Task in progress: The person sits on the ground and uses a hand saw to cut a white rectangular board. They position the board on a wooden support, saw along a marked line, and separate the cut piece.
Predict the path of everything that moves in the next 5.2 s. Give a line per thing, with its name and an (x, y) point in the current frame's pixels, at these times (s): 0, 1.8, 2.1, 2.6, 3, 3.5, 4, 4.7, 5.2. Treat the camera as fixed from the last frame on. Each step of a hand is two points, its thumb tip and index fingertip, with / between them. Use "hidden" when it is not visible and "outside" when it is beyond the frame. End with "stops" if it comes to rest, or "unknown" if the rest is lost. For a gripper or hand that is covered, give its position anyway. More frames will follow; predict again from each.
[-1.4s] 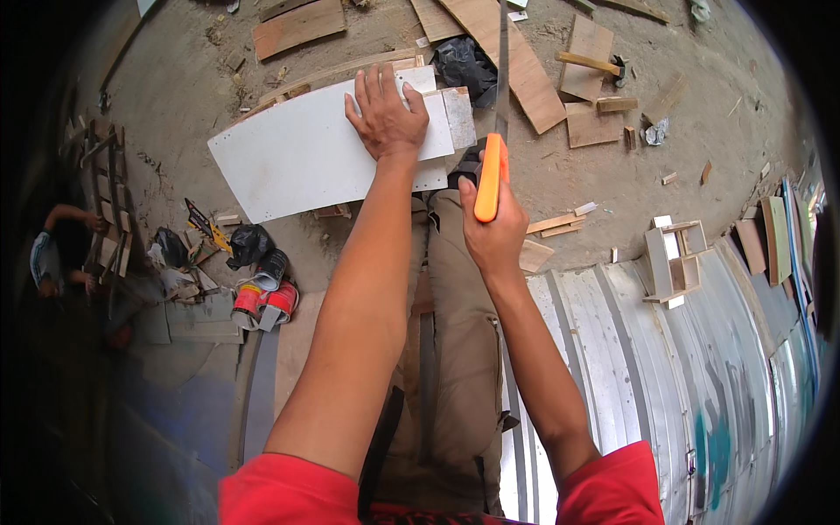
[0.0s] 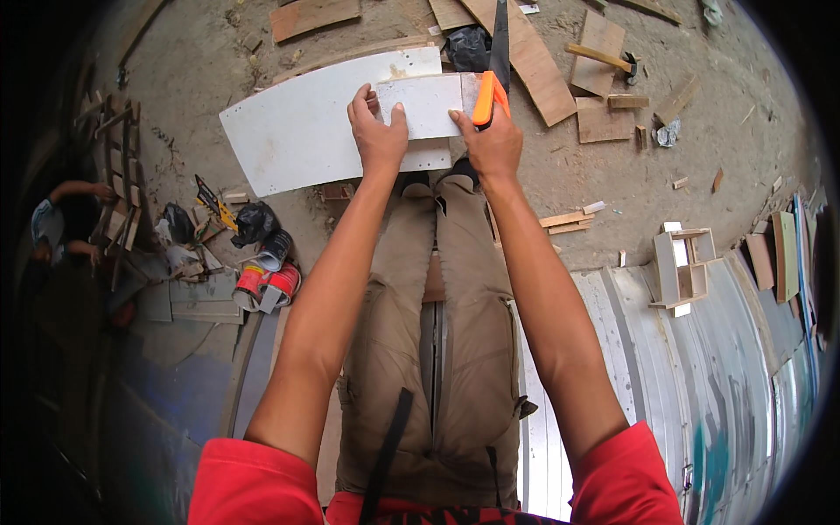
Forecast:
hand saw with orange handle: (497, 76) (496, 215) (503, 241) (481, 238) (483, 153) (471, 159) (475, 118) (474, 105) (477, 109)
small white rectangular board: (427, 106) (445, 109) (445, 108) (440, 111) (446, 111) stops
left hand: (400, 101)/(370, 85) (431, 77)/(421, 51) (429, 79)/(419, 53) (427, 78)/(417, 52) (434, 78)/(425, 52) stops
right hand: (452, 115)/(480, 111) (473, 296)/(489, 313) (480, 297)/(491, 311) (461, 294)/(467, 311) (466, 201)/(470, 231) (459, 200)/(464, 228) (465, 165)/(469, 192) (461, 132)/(466, 163) (470, 160)/(476, 190)

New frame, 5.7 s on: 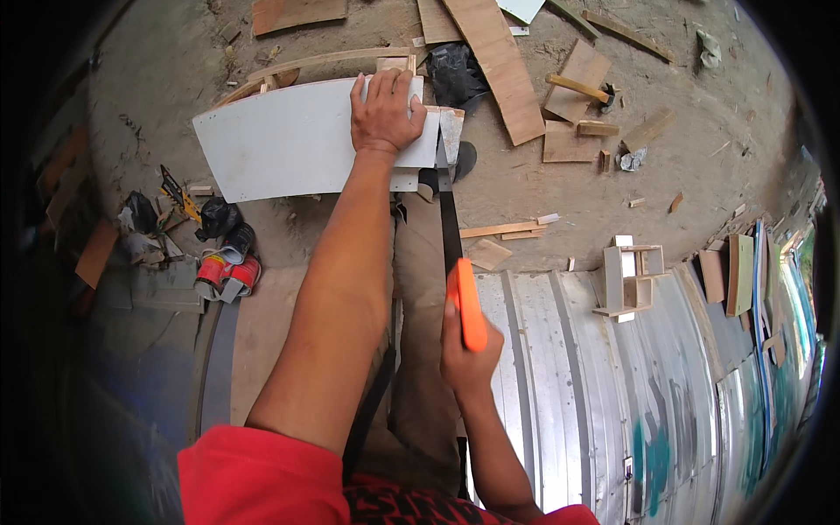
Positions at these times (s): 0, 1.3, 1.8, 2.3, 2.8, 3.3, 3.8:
hand saw with orange handle: (457, 260) (446, 174) (445, 231) (443, 208) (443, 212) (443, 211) (441, 220)
small white rectangular board: (423, 138) (420, 144) (419, 145) (417, 120) (411, 123) (411, 119) (423, 126)
left hand: (417, 102)/(411, 74) (414, 105)/(411, 71) (415, 107)/(411, 74) (409, 80)/(406, 68) (379, 90)/(367, 76) (366, 123)/(356, 109) (416, 86)/(407, 61)
right hand: (444, 302)/(447, 316) (432, 204)/(430, 221) (428, 277)/(427, 295) (423, 263)/(427, 281) (426, 261)/(428, 277) (426, 257)/(428, 273) (423, 266)/(425, 282)

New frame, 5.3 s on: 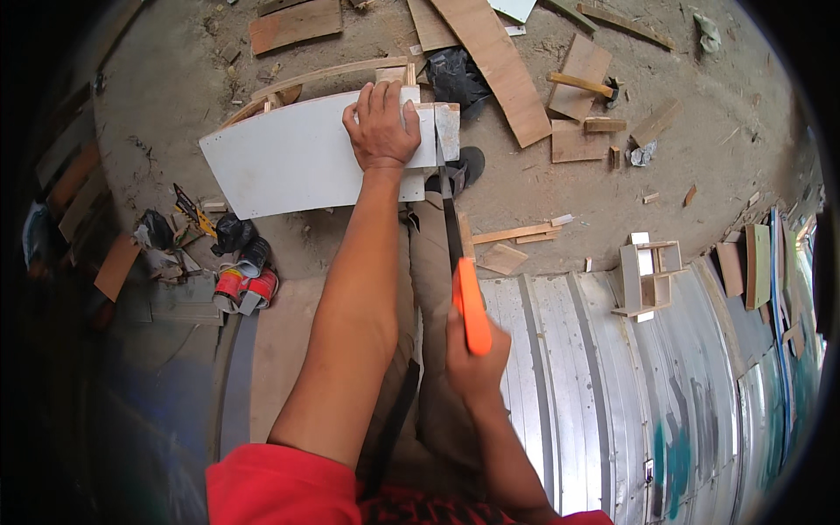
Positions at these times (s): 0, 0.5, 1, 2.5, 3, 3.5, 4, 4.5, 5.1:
hand saw with orange handle: (461, 257) (450, 153) (449, 270) (457, 260) (451, 261) (451, 277) (451, 187) (439, 202) (445, 197)
right hand: (447, 305)/(448, 318) (437, 196)/(439, 211) (430, 323)/(437, 341) (437, 318)/(439, 331) (435, 313)/(437, 327) (441, 320)/(439, 333) (435, 240)/(435, 249) (423, 242)/(424, 245) (430, 258)/(430, 259)

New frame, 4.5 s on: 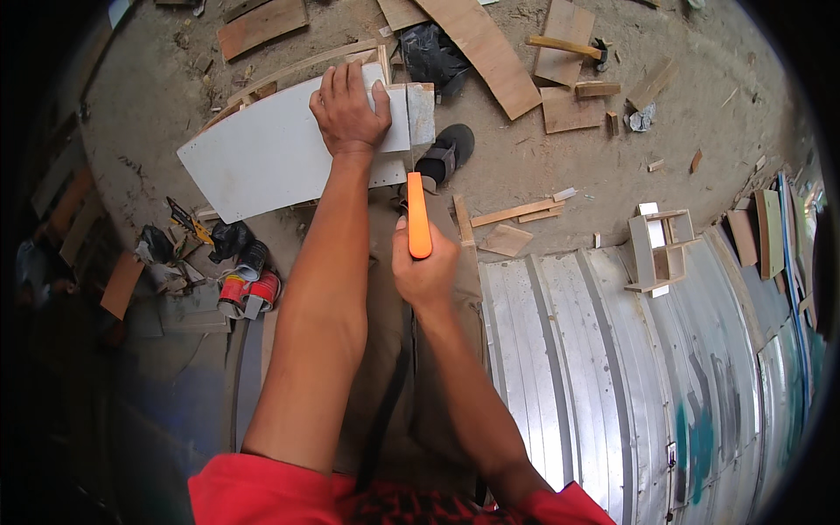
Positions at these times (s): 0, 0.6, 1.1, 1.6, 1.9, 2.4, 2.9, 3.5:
hand saw with orange handle: (413, 176) (418, 170) (423, 171) (430, 262) (424, 193) (423, 198) (413, 125) (432, 250)
right hand: (401, 222)/(404, 225) (410, 237)/(411, 239) (413, 220)/(417, 231) (419, 307)/(424, 326) (412, 244)/(412, 246) (409, 259)/(411, 271) (395, 156)/(399, 168) (421, 299)/(425, 303)

